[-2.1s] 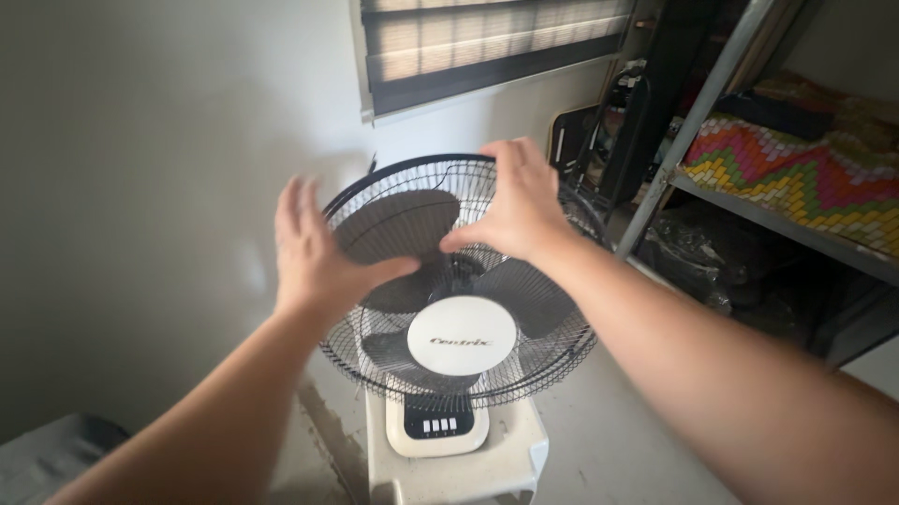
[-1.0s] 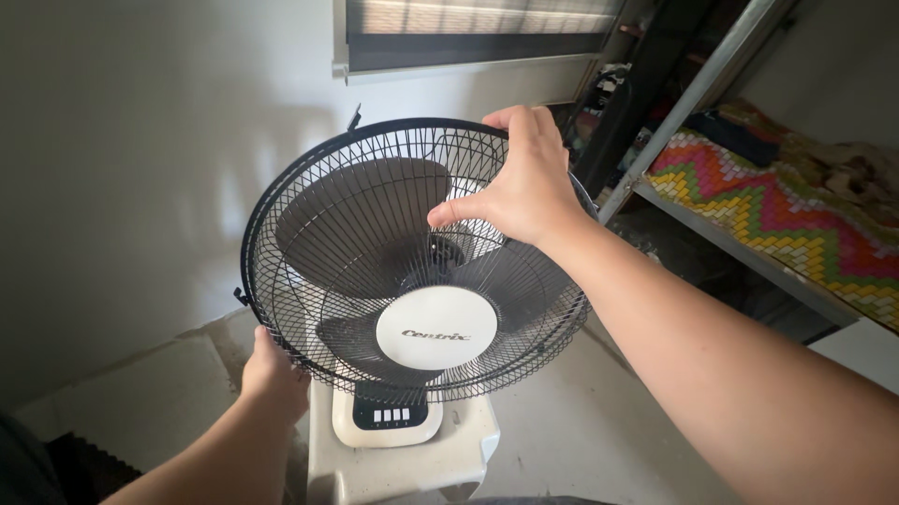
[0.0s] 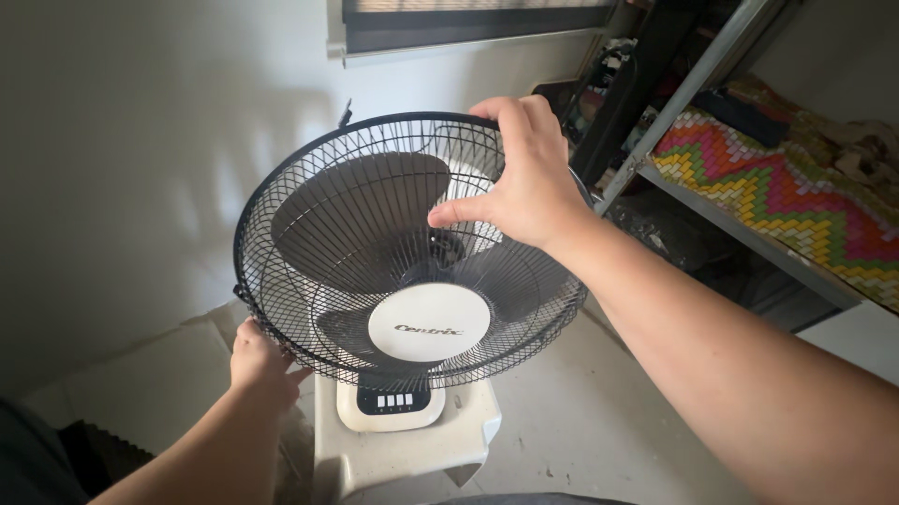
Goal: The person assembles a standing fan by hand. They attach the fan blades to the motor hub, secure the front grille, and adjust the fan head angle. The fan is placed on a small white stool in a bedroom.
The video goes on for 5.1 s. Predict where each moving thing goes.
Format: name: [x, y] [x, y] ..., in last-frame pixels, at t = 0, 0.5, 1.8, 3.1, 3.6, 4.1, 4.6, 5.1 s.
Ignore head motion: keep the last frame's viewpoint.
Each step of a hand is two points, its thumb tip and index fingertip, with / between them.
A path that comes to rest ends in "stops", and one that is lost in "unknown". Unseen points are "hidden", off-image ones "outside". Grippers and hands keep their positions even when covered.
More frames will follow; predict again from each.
left hand: [252, 324]/[275, 315] [238, 310]/[248, 310] [239, 326]/[243, 313] [323, 332]/[267, 309] [378, 233]/[270, 134] [413, 246]/[334, 115] [414, 238]/[336, 122] [406, 234]/[350, 108]

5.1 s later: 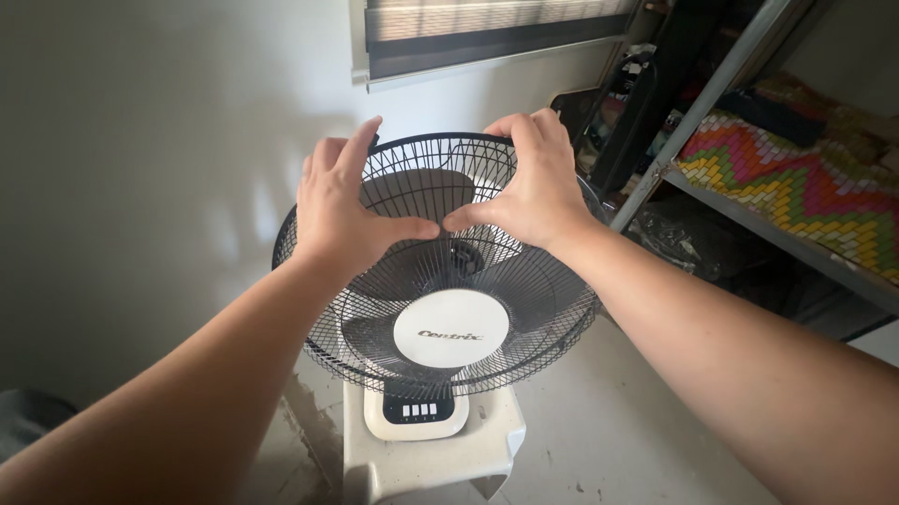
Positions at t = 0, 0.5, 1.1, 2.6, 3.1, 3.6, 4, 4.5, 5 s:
white electric fan with black wire grille: [441, 283] [442, 285] [450, 279] [450, 271] [456, 274] [460, 261] [457, 263] [463, 262] [453, 265]
left hand: [430, 239]/[375, 125] [430, 239]/[386, 133] [490, 246]/[489, 134] [497, 229]/[491, 120] [499, 229]/[499, 122] [502, 227]/[499, 124] [504, 223]/[497, 121] [505, 224]/[504, 119] [502, 231]/[504, 123]
right hand: [452, 227]/[494, 136] [452, 227]/[495, 136] [513, 241]/[569, 150] [559, 248]/[605, 197] [600, 325]/[573, 319] [567, 311]/[532, 311] [563, 325]/[533, 323] [573, 330]/[542, 329] [622, 197]/[610, 201]

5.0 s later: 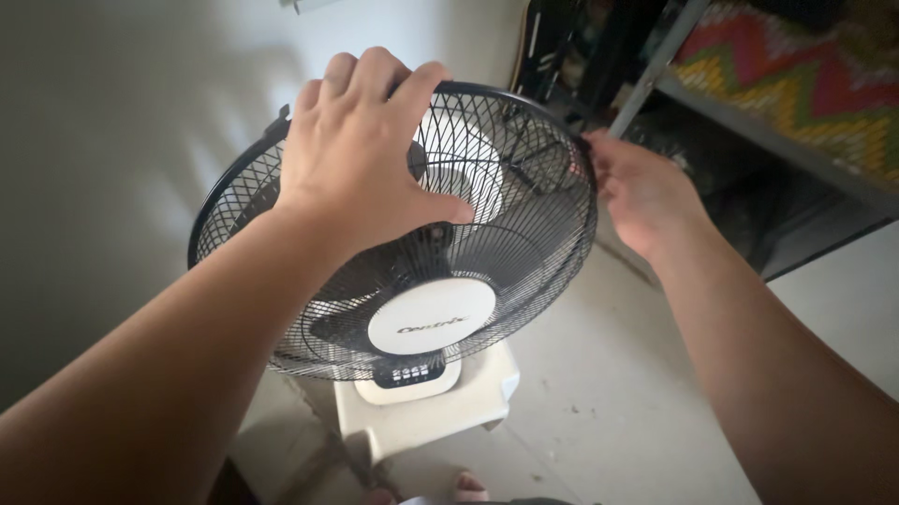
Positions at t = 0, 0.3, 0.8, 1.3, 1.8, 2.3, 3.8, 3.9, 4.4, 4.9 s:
white electric fan with black wire grille: [410, 252] [406, 251] [404, 256] [407, 257] [403, 274] [410, 268] [412, 256] [418, 274] stops
left hand: [458, 214]/[440, 69] [452, 208]/[434, 75] [453, 218]/[432, 83] [462, 215]/[437, 67] [436, 199]/[391, 58] [268, 122]/[293, 174] [265, 412]/[317, 373] [250, 449]/[320, 394] outside/[351, 503] outside
right hand: [610, 138]/[595, 144] [589, 135]/[577, 147] [586, 142]/[580, 156] [583, 133]/[576, 149] [515, 96]/[507, 130] [433, 100]/[429, 104] [533, 312]/[532, 306] [557, 333]/[538, 332] [661, 410]/[559, 402] [669, 421]/[561, 412]

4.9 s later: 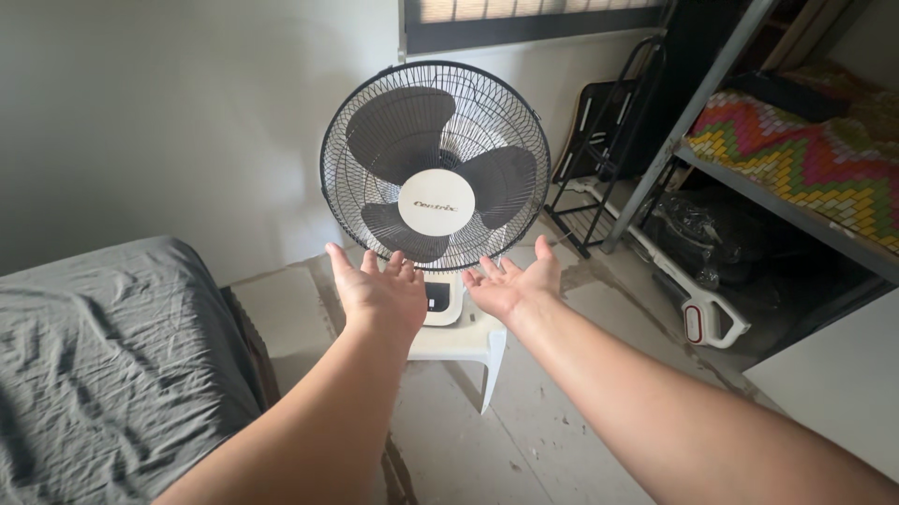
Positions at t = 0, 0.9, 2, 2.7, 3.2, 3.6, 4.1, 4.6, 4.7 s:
white electric fan with black wire grille: [435, 185] [435, 185] [435, 185] [435, 185] [435, 185] [435, 185] [442, 188] [454, 166] [448, 167]
left hand: [329, 245]/[372, 253] [324, 243]/[367, 256] [371, 246]/[419, 256] [477, 237]/[500, 248] [533, 210]/[551, 217] [487, 239]/[492, 253] [472, 224]/[477, 241] [384, 234]/[395, 266] [372, 232]/[386, 262]
right hand: [544, 234]/[498, 258] [537, 241]/[493, 266] [560, 230]/[527, 263] [603, 226]/[567, 255] [629, 190]/[600, 220] [572, 170]/[551, 196] [515, 188]/[524, 144] [521, 172]/[513, 146] [516, 172]/[508, 146]

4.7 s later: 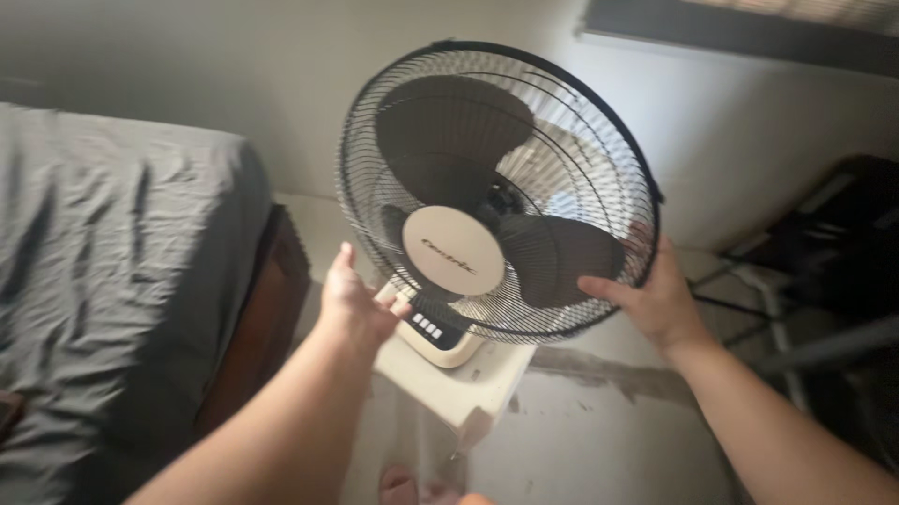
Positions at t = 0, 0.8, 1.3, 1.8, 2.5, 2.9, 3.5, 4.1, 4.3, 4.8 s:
white electric fan with black wire grille: [485, 216] [466, 212] [495, 232] [515, 242] [507, 185] [542, 148] [525, 146] [508, 129] stops
white plastic chair: [464, 365] [464, 365] [464, 365] [464, 365] [485, 343] [512, 288] [492, 270] stops
left hand: [347, 242]/[367, 280] [382, 157]/[314, 118] [487, 154]/[438, 42] [527, 150]/[497, 14] [549, 166]/[564, 32] [583, 126]/[595, 8] [576, 117]/[585, 5] [516, 185]/[517, 83] [489, 208]/[474, 210] [388, 295]/[443, 284]
right hand: [581, 280]/[600, 231] [592, 280]/[612, 214] [623, 184]/[619, 185] [584, 176]/[582, 177] [582, 156]/[581, 159] [568, 115]/[568, 118] [637, 45]/[635, 50] [629, 208]/[591, 234] [608, 250]/[562, 265] [611, 293]/[555, 298]

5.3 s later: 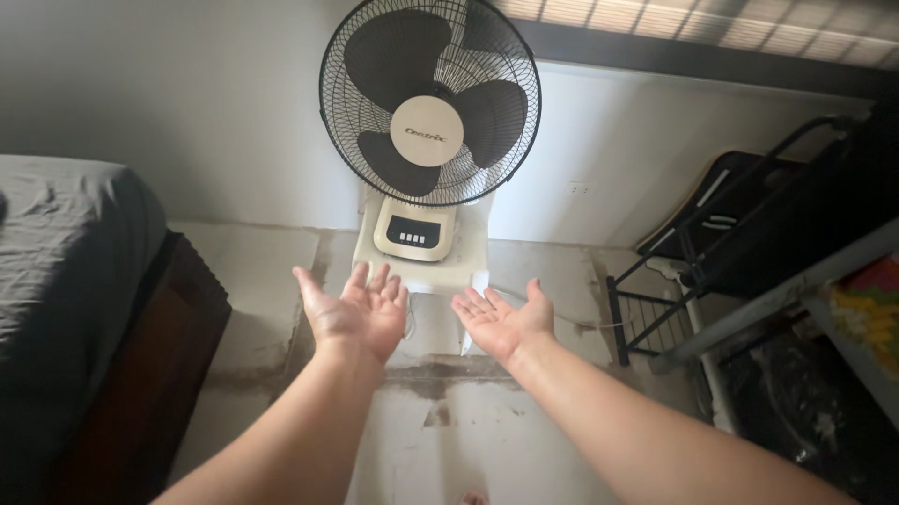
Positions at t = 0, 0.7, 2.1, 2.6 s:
left hand: [292, 266]/[367, 264] [217, 235]/[317, 234] [352, 177]/[406, 183] [345, 149]/[404, 166]
right hand: [536, 280]/[481, 289] [501, 270]/[445, 274] [539, 199]/[489, 218] [521, 184]/[471, 198]

